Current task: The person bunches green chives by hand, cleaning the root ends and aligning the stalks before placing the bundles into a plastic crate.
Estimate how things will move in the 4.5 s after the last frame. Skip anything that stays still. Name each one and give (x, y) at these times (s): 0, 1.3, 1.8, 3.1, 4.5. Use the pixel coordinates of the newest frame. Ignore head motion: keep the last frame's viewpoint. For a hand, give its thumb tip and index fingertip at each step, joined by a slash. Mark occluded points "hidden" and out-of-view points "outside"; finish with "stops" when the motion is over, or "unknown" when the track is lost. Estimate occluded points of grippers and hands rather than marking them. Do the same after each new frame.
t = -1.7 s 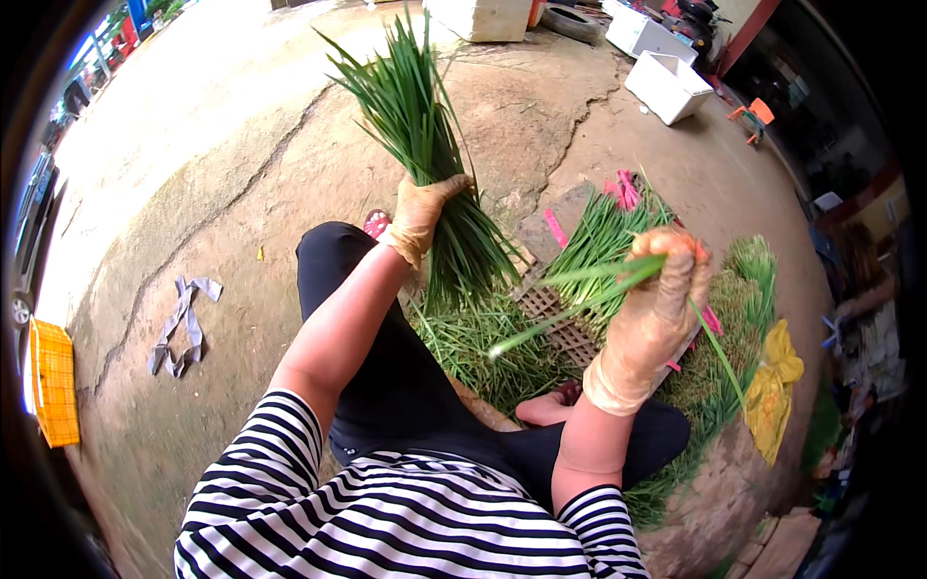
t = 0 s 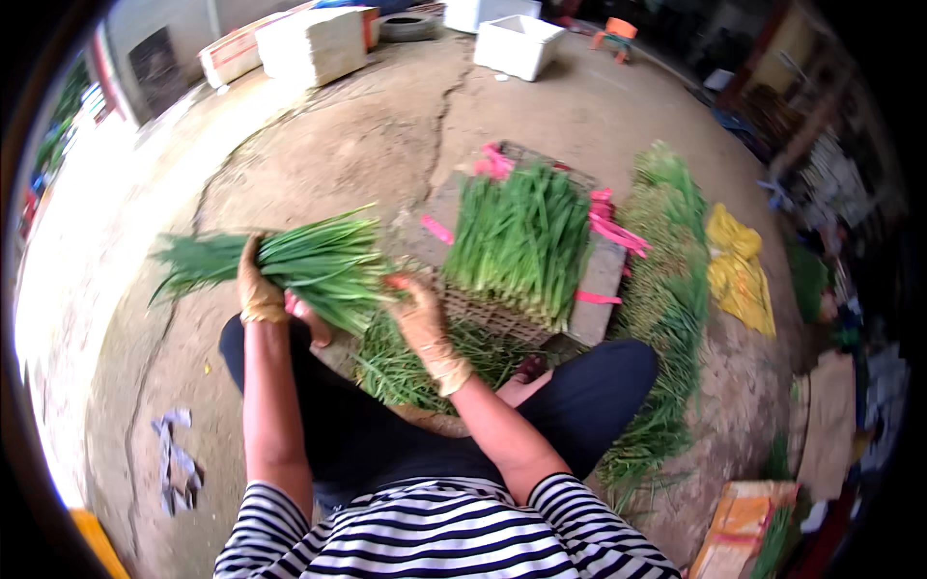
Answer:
left hand: (248, 238)/(258, 236) (239, 249)/(244, 248) (247, 244)/(246, 239) (248, 243)/(249, 240) (255, 224)/(273, 217)
right hand: (378, 299)/(386, 285) (384, 298)/(383, 309) (370, 279)/(376, 266) (432, 274)/(411, 269) (418, 374)/(416, 371)

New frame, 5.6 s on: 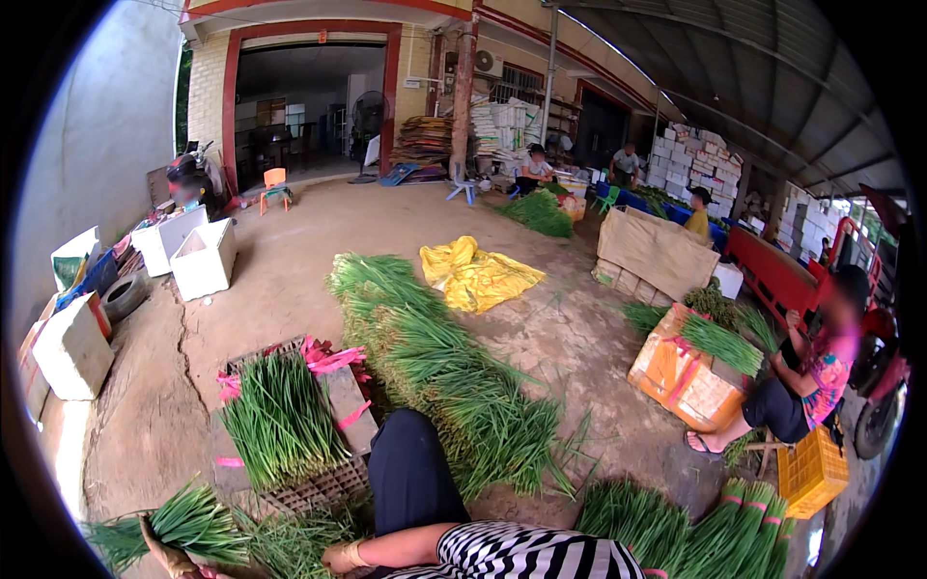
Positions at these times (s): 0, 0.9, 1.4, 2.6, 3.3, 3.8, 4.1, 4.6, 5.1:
left hand: (141, 516)/(147, 506) (146, 514)/(151, 504) (147, 513)/(154, 506) (145, 517)/(149, 507) (144, 515)/(149, 506) (146, 514)/(153, 508) (144, 515)/(151, 507) (145, 518)/(150, 507) (162, 505)/(162, 497)
right hand: (336, 571)/(334, 568) (347, 573)/(351, 567) (352, 573)/(354, 569) (347, 576)/(350, 571) (348, 575)/(350, 570) (352, 574)/(354, 569) (350, 574)/(352, 570) (347, 569)/(348, 566) (286, 480)/(282, 476)

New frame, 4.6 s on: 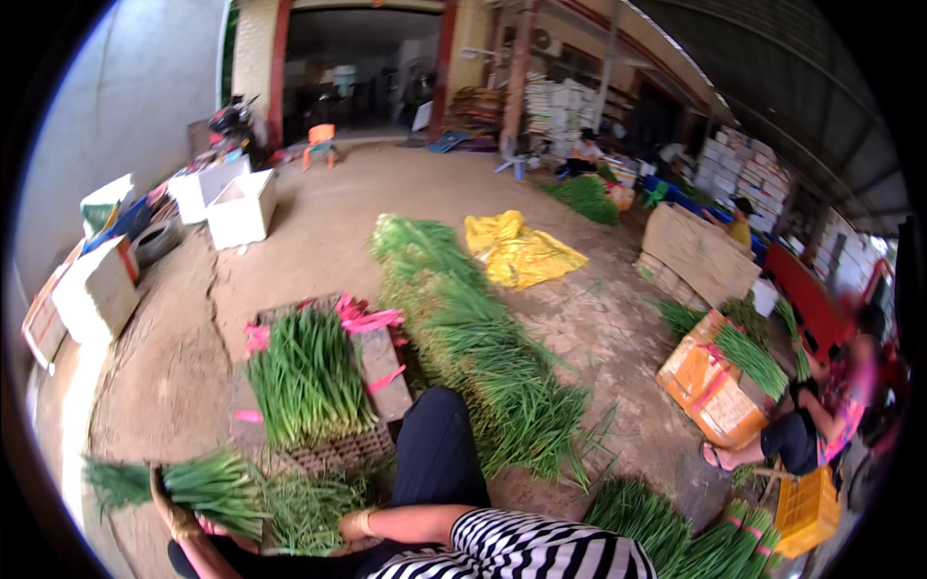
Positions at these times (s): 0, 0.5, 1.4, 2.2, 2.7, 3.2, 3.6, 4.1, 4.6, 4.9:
bunch of green chives: (185, 485) (182, 485) (234, 425) (238, 434) (201, 469) (225, 440) (223, 458) (218, 484) stops
left hand: (148, 474)/(155, 463) (169, 463)/(170, 454) (247, 414)/(243, 403) (292, 517)/(279, 491) (262, 516)/(257, 504) (262, 519)/(224, 505) (268, 525)/(279, 508) (281, 527)/(278, 508) (278, 538)/(278, 510) (281, 540)/(280, 510)
right hand: (348, 540)/(349, 538) (303, 447)/(298, 442) (265, 459)/(250, 456) (247, 465)/(241, 461) (264, 481)/(259, 473) (223, 496)/(222, 485) (248, 505)/(240, 499) (270, 477)/(275, 480) (265, 492)/(269, 492) (248, 473)/(258, 473)

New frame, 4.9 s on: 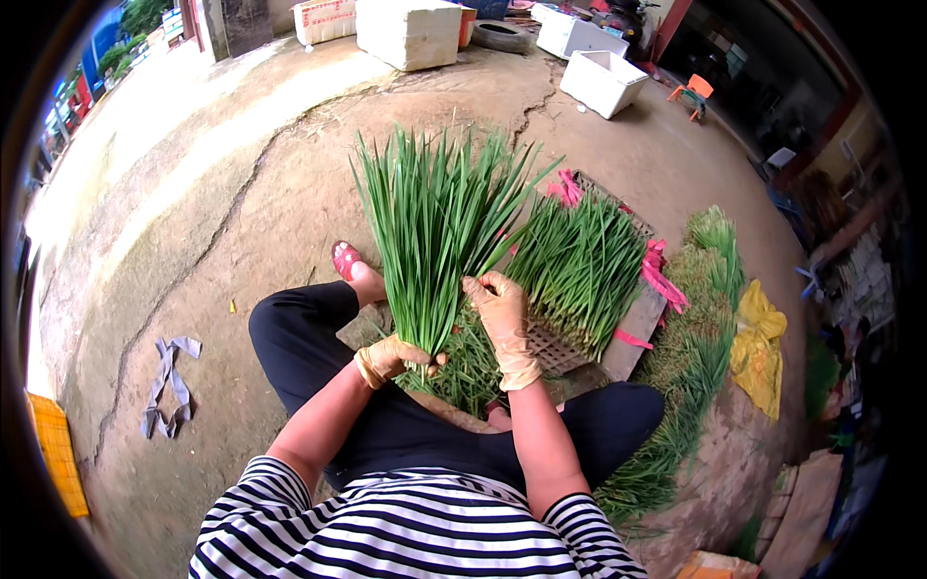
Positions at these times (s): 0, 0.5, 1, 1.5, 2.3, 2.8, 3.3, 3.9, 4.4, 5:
bunch of green chives: (430, 253) (394, 250) (387, 254) (387, 264) (377, 254) (363, 254) (405, 226) (412, 231) (414, 235) (417, 224)
long green chive leaf: hidden (469, 312) (475, 284) (417, 104) (475, 293) hidden hidden hidden hidden hidden
left hand: (426, 360)/(452, 333) (414, 327)/(436, 302) (411, 320)/(428, 314) (414, 312)/(432, 300) (400, 308)/(422, 282) (404, 307)/(417, 283) (440, 343)/(442, 309) (432, 346)/(440, 326) (431, 355)/(441, 340) (432, 345)/(439, 330)
right hand: (467, 283)/(474, 290) (520, 291)/(506, 292) (529, 247)/(517, 249) (503, 86)/(488, 89) (475, 318)/(473, 322) (453, 332)/(459, 314) (460, 258)/(450, 252) (504, 240)/(504, 226) (468, 231)/(485, 221) (531, 178)/(525, 182)

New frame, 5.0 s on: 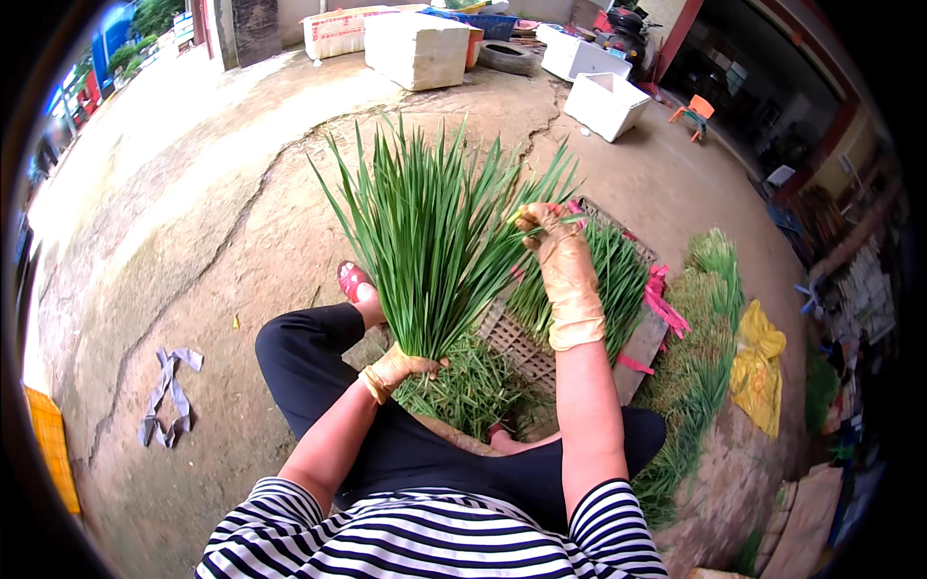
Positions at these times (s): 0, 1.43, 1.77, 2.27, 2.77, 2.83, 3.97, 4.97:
bunch of green chives: (427, 249) (369, 266) (524, 234) (712, 314) (701, 298) (705, 302) (622, 134) (524, 130)
left hand: (439, 369)/(446, 354) (411, 307)/(416, 307) (469, 326)/(465, 288) (665, 381)/(666, 299) (694, 352)/(700, 288) (697, 343)/(700, 287) (618, 91)/(616, 92) (495, 83)/(498, 84)
right hand: (544, 210)/(538, 213) (484, 280)/(488, 260) (445, 308)/(467, 282) (681, 327)/(685, 315) (648, 326)/(658, 314) (653, 323)/(665, 309) (687, 254)/(673, 260) (610, 301)/(592, 298)

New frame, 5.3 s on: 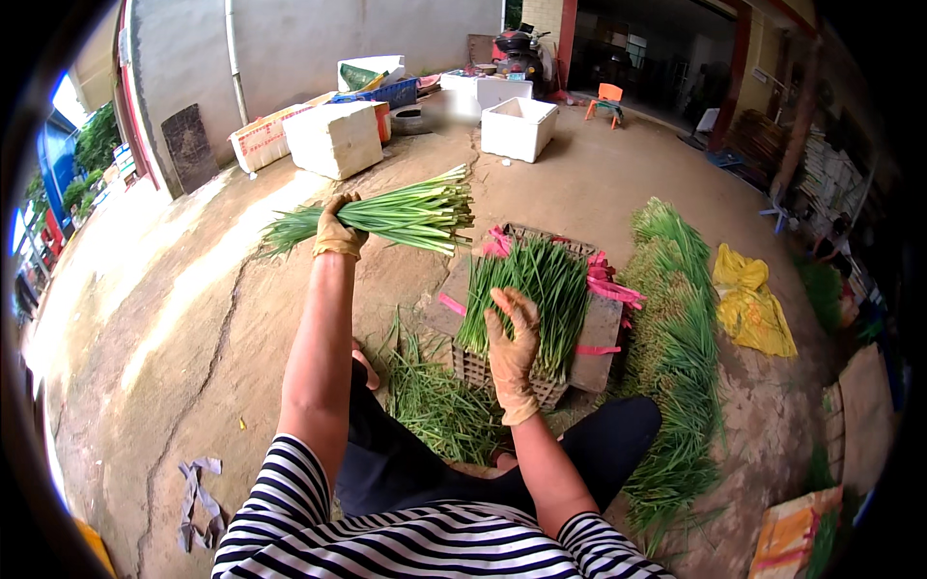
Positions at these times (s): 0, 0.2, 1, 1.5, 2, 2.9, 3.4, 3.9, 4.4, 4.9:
bunch of green chives: (377, 217) (383, 235) (376, 272) (365, 299) (364, 314) (369, 307) (378, 315) (390, 313) (411, 319) (389, 310)
yellowed chive leaf: hidden hidden hidden hidden hidden hidden hidden (439, 345) (421, 315) (415, 370)
left hand: (338, 196)/(342, 193) (345, 214)/(348, 213) (344, 246)/(347, 243) (336, 258)/(342, 250) (333, 276)/(340, 260) (364, 286)/(368, 268) (376, 286)/(382, 270) (389, 291)/(396, 275) (413, 299)/(426, 288) (391, 287)/(389, 283)
right hand: (482, 317)/(495, 295) (458, 257)/(473, 239) (466, 269)/(468, 257) (515, 333)/(499, 341) (455, 319)/(454, 315) (465, 358)/(465, 341) (431, 356)/(421, 342) (432, 328)/(439, 317) (428, 285)/(434, 279) (429, 367)/(438, 347)

